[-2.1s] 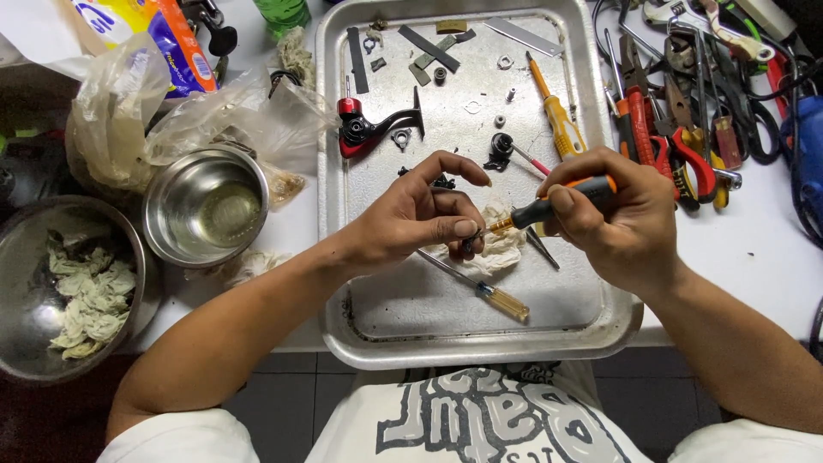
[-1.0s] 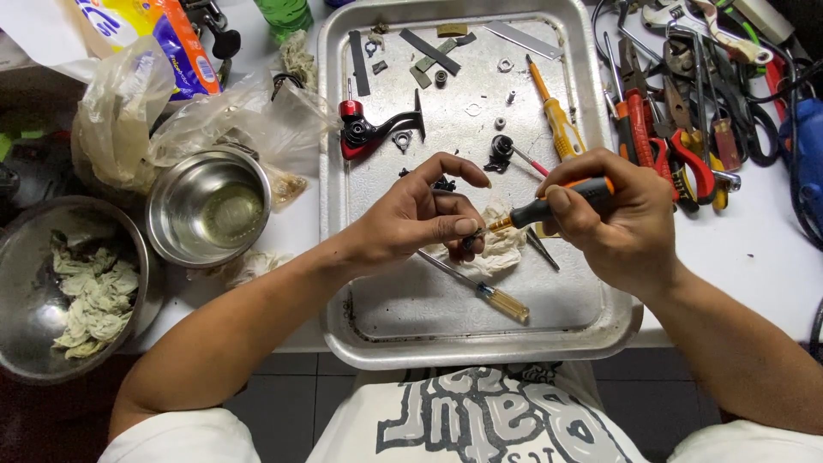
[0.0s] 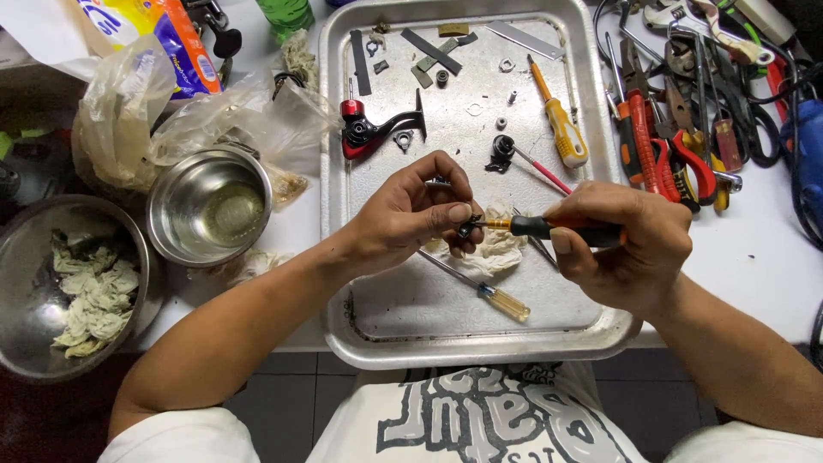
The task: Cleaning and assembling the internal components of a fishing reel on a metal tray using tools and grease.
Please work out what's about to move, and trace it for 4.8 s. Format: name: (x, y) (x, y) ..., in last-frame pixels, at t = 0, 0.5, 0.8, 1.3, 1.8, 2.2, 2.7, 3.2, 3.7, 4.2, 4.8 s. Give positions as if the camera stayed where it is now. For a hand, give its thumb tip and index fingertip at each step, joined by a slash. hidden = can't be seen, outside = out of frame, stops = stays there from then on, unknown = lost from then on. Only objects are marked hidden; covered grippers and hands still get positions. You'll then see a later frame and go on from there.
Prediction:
black and orange screwdriver: (553, 229) (545, 215) (550, 213) (568, 222) (558, 237) (551, 252) (549, 253) (547, 252) (552, 249) (571, 237) (556, 248)
left hand: (464, 215)/(463, 198) (466, 218)/(471, 192) (465, 224)/(471, 195) (470, 253)/(475, 211) (473, 255)/(474, 225) (473, 249)/(481, 204) (471, 248)/(481, 200) (473, 248)/(481, 201) stops
right hand: (558, 235)/(557, 215) (556, 215)/(546, 196) (564, 210)/(554, 199) (589, 227)/(584, 199) (565, 249)/(569, 222) (551, 262)/(561, 236) (555, 268)/(566, 241) (551, 272)/(560, 243) (555, 260)/(566, 231) (585, 249)/(589, 217) (559, 258)/(565, 233)

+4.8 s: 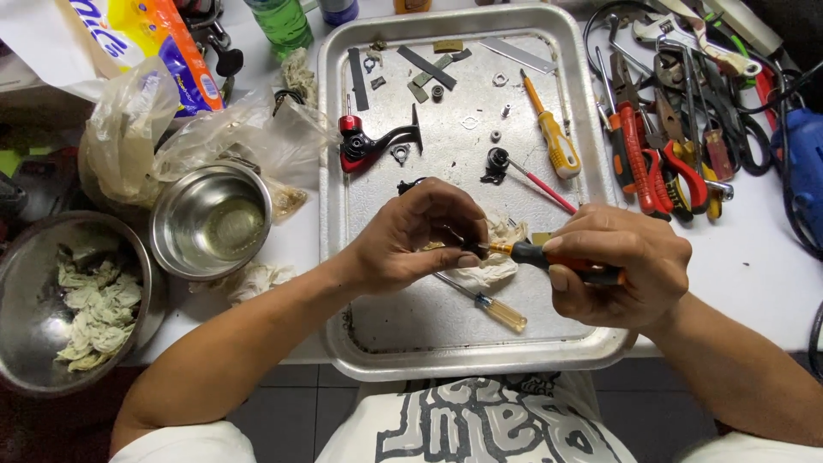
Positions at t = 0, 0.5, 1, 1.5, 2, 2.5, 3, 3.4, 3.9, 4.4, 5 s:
black and orange screwdriver: (548, 260) (538, 256) (537, 230) (544, 259) (535, 261) (533, 250) (547, 245) (537, 243) (534, 230) (557, 218) (545, 232)
small black reel part with wire spring: (473, 248) (470, 243) (460, 234) (464, 237) (466, 240) (465, 231) (474, 234) (468, 234) (467, 241) (469, 252) (469, 253)
left hand: (471, 265)/(478, 215) (471, 257)/(477, 211) (467, 253)/(472, 206) (467, 252)/(473, 213) (468, 254)/(483, 210) (470, 241)/(480, 199) (467, 245)/(480, 191) (472, 246)/(488, 189) (471, 253)/(491, 196) (470, 264)/(477, 235) (468, 266)/(477, 233)
right hand: (551, 269)/(556, 244) (538, 264)/(547, 242) (538, 247)/(524, 216) (537, 278)/(541, 244) (524, 269)/(517, 247) (525, 255)/(523, 232) (547, 257)/(548, 227) (527, 252)/(527, 227) (535, 238)/(526, 220) (560, 220)/(543, 205) (544, 242)/(533, 222)

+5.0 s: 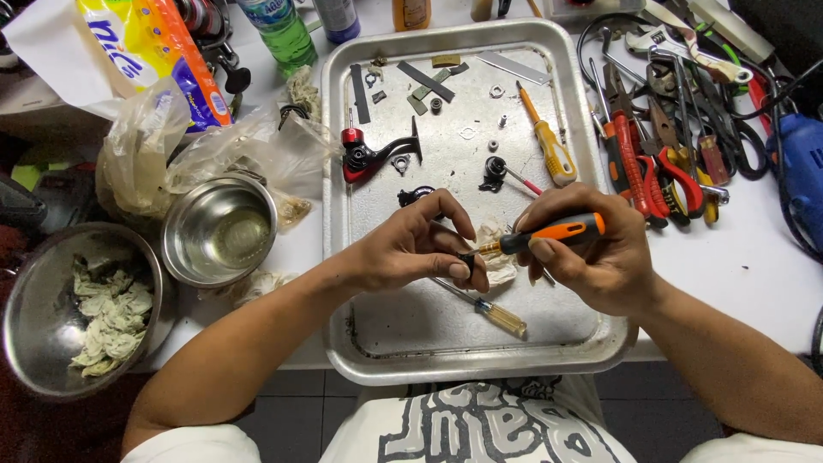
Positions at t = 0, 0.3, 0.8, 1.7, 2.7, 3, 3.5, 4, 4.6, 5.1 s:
black and orange screwdriver: (538, 237) (536, 234) (541, 225) (534, 229) (525, 257) (537, 240) (530, 248) (521, 252) (524, 248) (524, 244)
small black reel part with wire spring: (465, 258) (466, 258) (466, 252) hidden (471, 250) (476, 244) (479, 256) stops
crumpled white tissue: (495, 268) (495, 268) (495, 268) (495, 268) (493, 267) (504, 253) (492, 256) (492, 255) (489, 255) (493, 261)
left hand: (465, 271)/(474, 239) (466, 271)/(475, 239) (467, 261)/(472, 230) (478, 292)/(526, 250) (472, 264)/(473, 236) (473, 255)/(478, 240) (484, 269)/(481, 260) (485, 271)/(481, 265) (483, 266)/(480, 257) (481, 266)/(481, 258)
right hand: (537, 246)/(526, 227) (535, 243)/(523, 226) (526, 239)/(524, 223) (517, 246)/(509, 227) (519, 270)/(520, 247) (535, 261)/(527, 239) (497, 260)/(493, 250) (495, 262)/(496, 252) (498, 256)/(493, 248) (498, 268)/(498, 259)

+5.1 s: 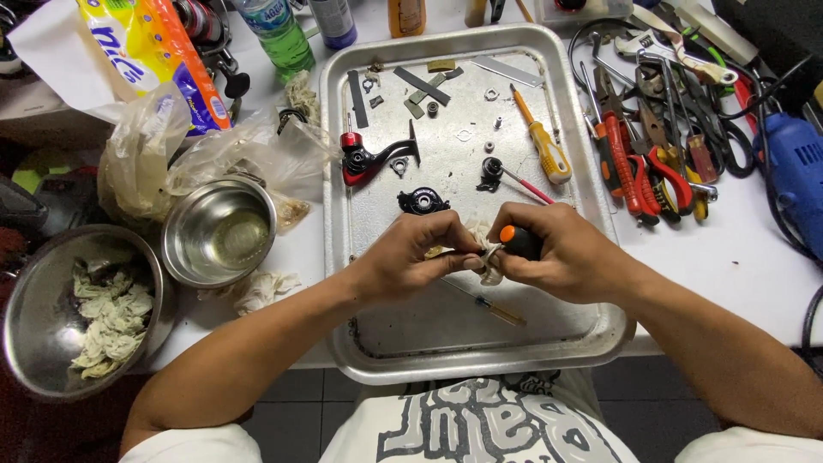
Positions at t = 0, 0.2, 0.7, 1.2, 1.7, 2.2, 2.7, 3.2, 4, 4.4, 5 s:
black and orange screwdriver: (519, 240) (519, 241) (514, 247) (518, 236) (538, 219) (522, 233) (515, 245) (529, 242) (525, 248) stops
small black reel part with wire spring: (480, 253) (480, 253) (480, 254) (477, 244) (475, 232) (477, 245) (477, 255) (479, 250) (475, 248) stops
crumpled white tissue: (489, 255) (488, 254) (487, 254) (483, 242) (494, 231) (488, 252) (485, 259) (492, 268) (484, 273) stops
left hand: (477, 261)/(477, 254) (479, 263)/(476, 259) (480, 263)/(475, 259) (476, 253)/(476, 245) (471, 242)/(473, 232) (472, 250)/(473, 220) (477, 269)/(480, 230) (476, 256)/(490, 237) (475, 255)/(480, 241) stops
right hand: (494, 264)/(494, 255) (498, 261)/(493, 259) (490, 266)/(495, 254) (488, 248)/(490, 240) (514, 236)/(509, 225) (494, 243)/(490, 241) (493, 261)/(490, 253) (505, 259)/(496, 239) (494, 258)/(481, 241) (495, 252)/(480, 239) (494, 251)/(482, 237)

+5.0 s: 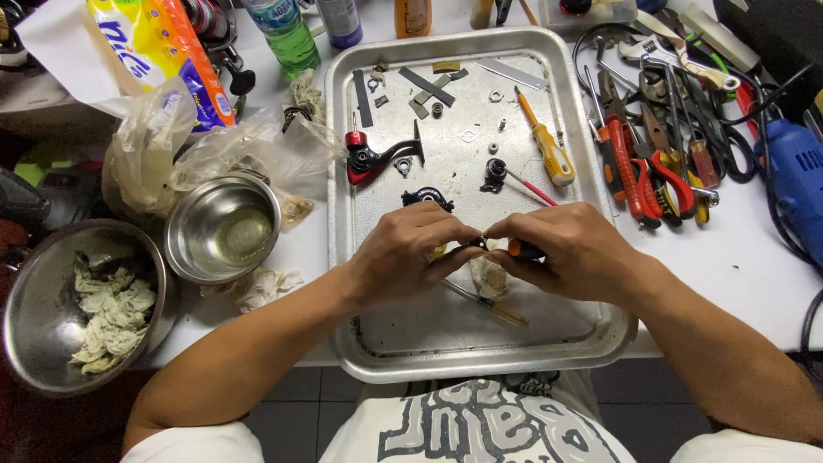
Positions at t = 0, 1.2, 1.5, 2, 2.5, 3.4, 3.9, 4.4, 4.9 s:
black and orange screwdriver: (525, 250) (524, 254) (524, 251) (523, 252) (522, 254) (526, 247) (525, 250) (527, 247) (530, 220)
small black reel part with wire spring: (478, 243) (477, 245) (477, 243) (478, 244) (478, 245) (485, 241) (481, 243) (480, 239) (442, 176)
left hand: (479, 250)/(482, 239) (478, 248)/(476, 243) (478, 248)/(474, 245) (476, 248)/(477, 246) (477, 250)/(478, 247) (475, 248)/(482, 241) (474, 245)/(484, 241) (476, 242)/(483, 233) (443, 190)/(439, 172)
right hand: (498, 252)/(486, 238) (496, 253)/(486, 240) (497, 252)/(486, 239) (495, 251)/(485, 239) (496, 253)/(488, 245) (500, 243)/(483, 230) (495, 246)/(482, 230) (495, 243)/(480, 224) (509, 223)/(513, 210)

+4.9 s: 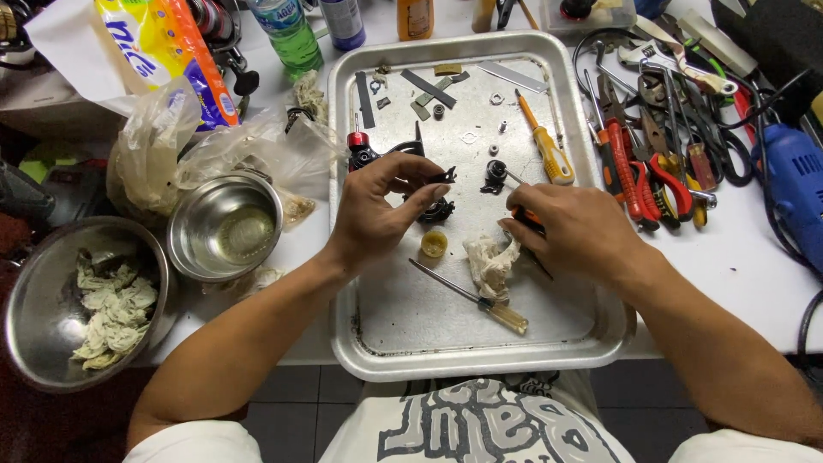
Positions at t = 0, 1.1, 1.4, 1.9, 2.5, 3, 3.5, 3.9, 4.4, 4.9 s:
black and orange screwdriver: (530, 220) hidden hidden (517, 237) (517, 237) (517, 237) (517, 237) (517, 237) (517, 237) hidden
small black reel part with wire spring: (444, 176) (458, 194) (465, 171) (483, 171) hidden hidden hidden hidden hidden hidden
black reel rotor: (433, 208) (433, 208) (433, 208) (432, 206) (447, 190) (449, 191) (450, 193) (458, 201) stops
left hand: (445, 190)/(441, 172) (456, 206)/(460, 186) (453, 208)/(453, 168) (432, 220)/(442, 192) (446, 207)/(457, 152) (445, 208)/(453, 159) (451, 212)/(456, 164) (454, 217)/(462, 171) stops
right hand: (509, 224)/(513, 210) (467, 204)/(467, 177) (466, 176)/(467, 156) (480, 178)/(481, 160) (484, 201)/(475, 180) (478, 220)/(466, 195) (475, 227)/(463, 192) (470, 222)/(454, 191) (470, 226)/(455, 194) (465, 226)/(453, 192)

